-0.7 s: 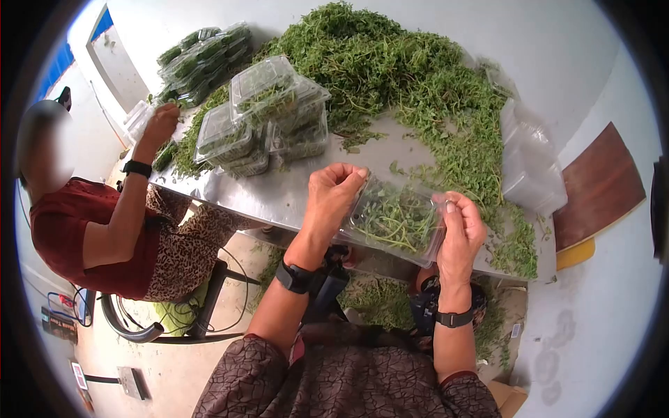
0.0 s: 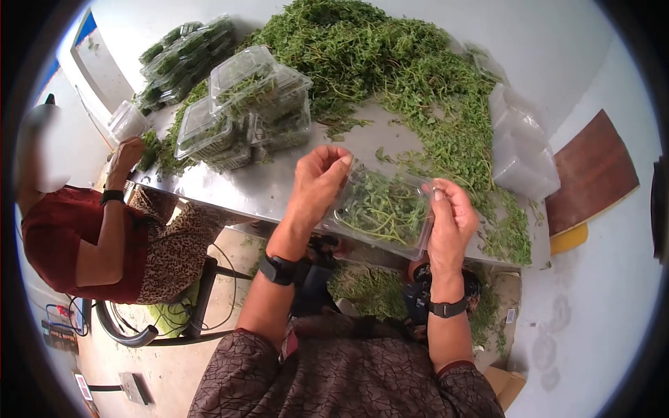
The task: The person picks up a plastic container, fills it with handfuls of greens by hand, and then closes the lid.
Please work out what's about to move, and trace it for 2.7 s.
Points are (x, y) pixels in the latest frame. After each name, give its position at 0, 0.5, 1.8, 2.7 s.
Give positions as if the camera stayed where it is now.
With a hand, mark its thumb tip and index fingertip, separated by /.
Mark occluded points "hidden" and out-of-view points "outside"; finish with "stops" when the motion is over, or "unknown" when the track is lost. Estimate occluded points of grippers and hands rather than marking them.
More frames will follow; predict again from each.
clear plastic clamshell container of greens: (380, 209) (379, 210) (364, 244) (346, 304)
left hand: (348, 153)/(352, 157) (345, 151)/(354, 159) (321, 215)/(319, 209) (297, 316)/(284, 309)
right hand: (436, 191)/(434, 180) (434, 191)/(431, 179) (419, 235)/(422, 229) (405, 316)/(419, 295)

